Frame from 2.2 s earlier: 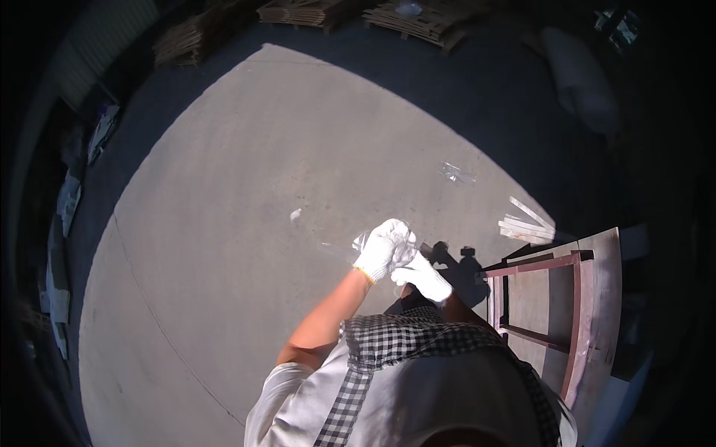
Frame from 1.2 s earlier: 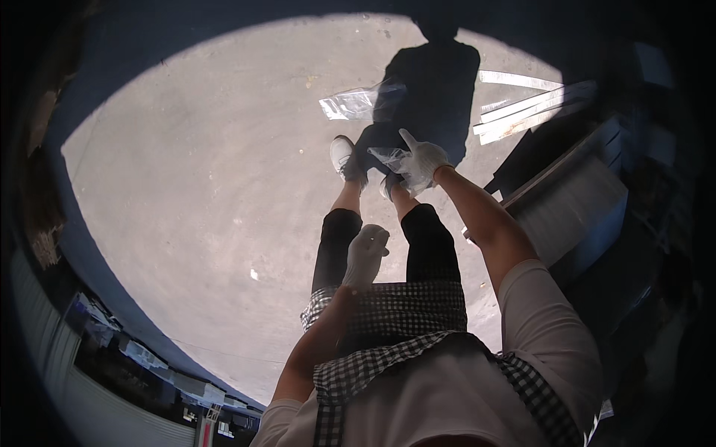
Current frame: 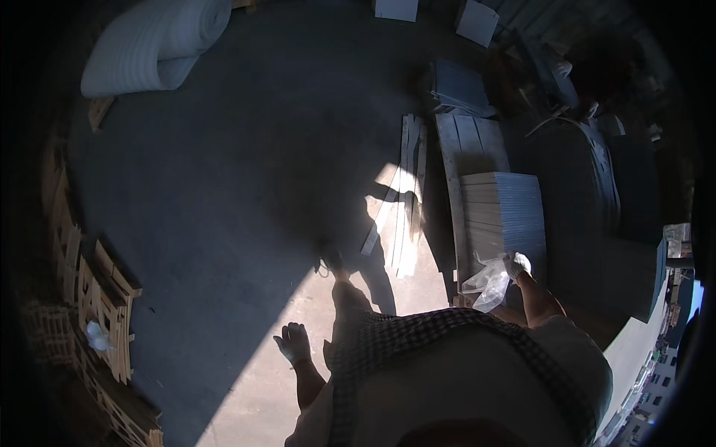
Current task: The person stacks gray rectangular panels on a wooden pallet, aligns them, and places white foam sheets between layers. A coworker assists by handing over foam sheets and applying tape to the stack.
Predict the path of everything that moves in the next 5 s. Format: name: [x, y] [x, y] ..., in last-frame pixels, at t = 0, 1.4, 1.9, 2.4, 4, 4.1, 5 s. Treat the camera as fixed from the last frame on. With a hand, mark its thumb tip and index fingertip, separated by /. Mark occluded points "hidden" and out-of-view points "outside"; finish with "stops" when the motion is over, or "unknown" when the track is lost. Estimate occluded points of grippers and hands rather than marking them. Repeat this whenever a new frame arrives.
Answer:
clear plastic film: [490, 282] [521, 59] [525, 63] [538, 53] [570, 78] [569, 78] [575, 79]
right hand: [501, 260]/[504, 259] [541, 63]/[540, 67] [541, 70]/[539, 73] [549, 60]/[548, 64] [573, 86]/[571, 89] [573, 86]/[571, 89] [575, 85]/[579, 94]

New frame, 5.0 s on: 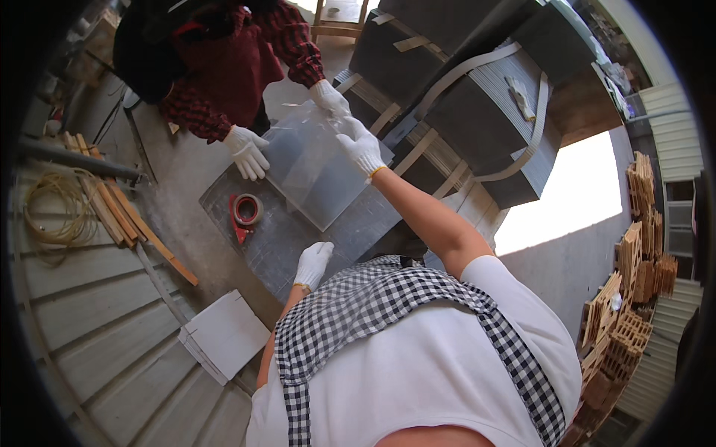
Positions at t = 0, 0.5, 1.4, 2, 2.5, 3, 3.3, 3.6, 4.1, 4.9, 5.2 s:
clear plastic film: [313, 140] [288, 110] stops
gray square panel: [457, 273] [457, 273] [457, 273] [457, 273] [458, 273] [453, 271] [454, 271] [463, 272] [487, 265] [439, 197] [387, 188]
left hand: [329, 244]/[331, 251] [325, 250]/[325, 256] [376, 248]/[371, 255] [399, 252]/[390, 257] [423, 271]/[419, 257] [426, 268]/[416, 256] [429, 265]/[417, 254] [435, 263]/[417, 252] [447, 262]/[423, 260] [436, 202]/[405, 194] [393, 187]/[368, 189]
right hand: [338, 136]/[346, 118] [387, 208]/[388, 200] [429, 279]/[427, 278] [436, 318]/[439, 325] [444, 311]/[446, 319] [435, 312]/[430, 321] [438, 309]/[430, 319] [449, 311]/[442, 314] [492, 293]/[488, 292] [474, 244]/[473, 237] [431, 236]/[429, 221]

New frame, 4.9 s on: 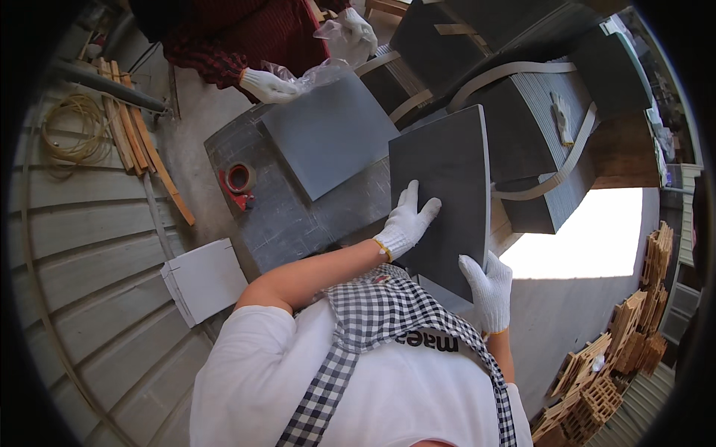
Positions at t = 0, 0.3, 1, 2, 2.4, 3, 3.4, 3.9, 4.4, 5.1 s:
gray square panel: [442, 196] [383, 169] [426, 199] [436, 210] [424, 209] [421, 198] [466, 221] [419, 188] [363, 129] [336, 125]
left hand: [438, 201]/[409, 183] [391, 170]/[368, 167] [444, 215]/[419, 193] [383, 196]/[384, 187] [374, 191]/[363, 182] [352, 193]/[349, 179] [387, 205]/[378, 196] [388, 191]/[384, 184] [319, 149]/[309, 160] [295, 155]/[288, 172]
right hand: [464, 259]/[466, 251] [415, 235]/[418, 218] [420, 266]/[427, 254] [344, 241]/[354, 238] [384, 231]/[384, 231] [419, 263]/[414, 265] [408, 236]/[405, 238] [459, 217]/[442, 215] [429, 117]/[427, 122] [384, 115]/[387, 124]

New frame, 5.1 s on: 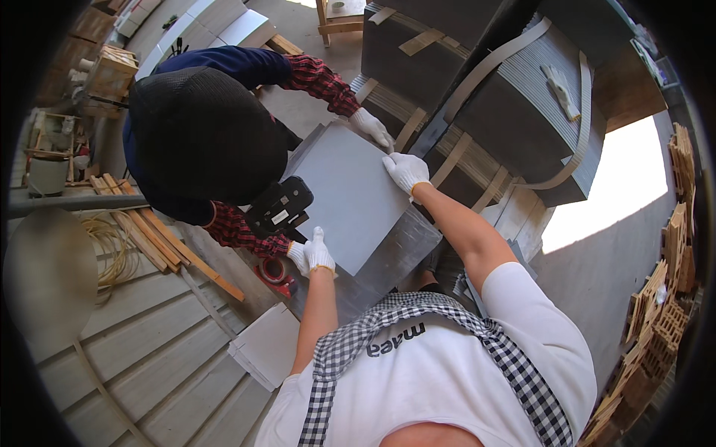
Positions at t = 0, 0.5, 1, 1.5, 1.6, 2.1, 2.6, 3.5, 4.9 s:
left hand: [317, 227]/[317, 241] [305, 226]/[313, 233] [309, 224]/[310, 243] [331, 246]/[313, 252] [354, 249]/[325, 245] [383, 243]/[347, 226] [383, 242]/[348, 225] [384, 244]/[348, 229] [381, 240]/[343, 222]
right hand: [386, 159]/[392, 165] [383, 185]/[387, 173] [497, 261]/[505, 252] [551, 141]/[562, 128] [553, 115]/[567, 97] [549, 80]/[549, 66] [527, 138]/[517, 134] [524, 173]/[509, 168] [559, 87]/[557, 71]

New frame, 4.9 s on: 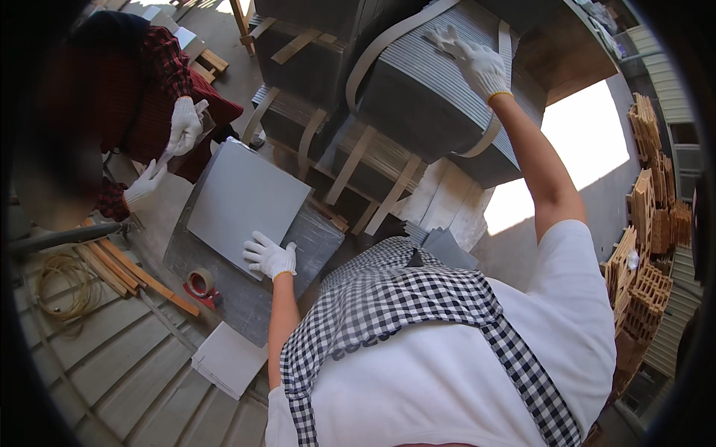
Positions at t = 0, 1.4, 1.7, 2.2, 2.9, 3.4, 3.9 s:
left hand: [291, 246]/[252, 233] [286, 248]/[262, 227] [314, 195]/[293, 175] [338, 33]/[315, 20] outside/[314, 0] outside/[264, 3] outside
right hand: [460, 59]/[457, 43] [395, 234]/[396, 223] [407, 36]/[411, 16] outside outside outside outside

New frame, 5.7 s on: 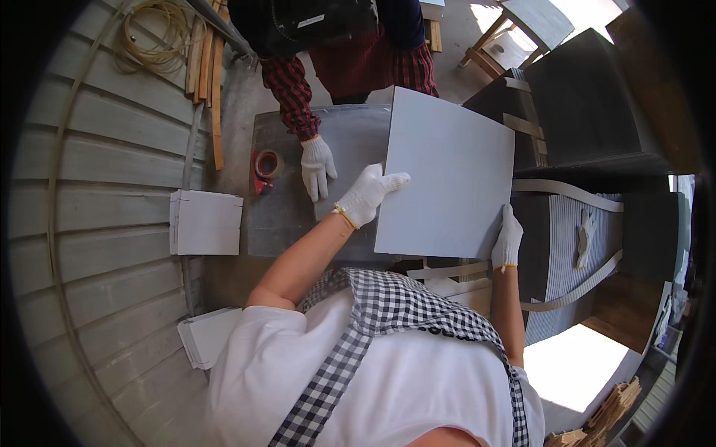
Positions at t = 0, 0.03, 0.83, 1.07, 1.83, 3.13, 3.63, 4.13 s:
gray square panel: [445, 177] [438, 179] [376, 169] [371, 174] [361, 168] [331, 157] [305, 161] [328, 181]
stack of gray panels: hidden hidden hidden hidden hidden [327, 150] [290, 167] [322, 182]
left hand: [408, 174]/[408, 173] [397, 178]/[396, 176] [332, 173]/[318, 168] [333, 175]/[315, 170] [330, 177]/[306, 169] [310, 201]/[303, 170] [293, 168]/[313, 161] [283, 183]/[300, 174]
right hand: [508, 205]/[495, 210] [503, 206]/[490, 211] [429, 174]/[431, 180] [427, 177]/[429, 183] [418, 178]/[427, 175] [310, 182]/[351, 166] [318, 186]/[340, 172] [363, 225]/[359, 209]

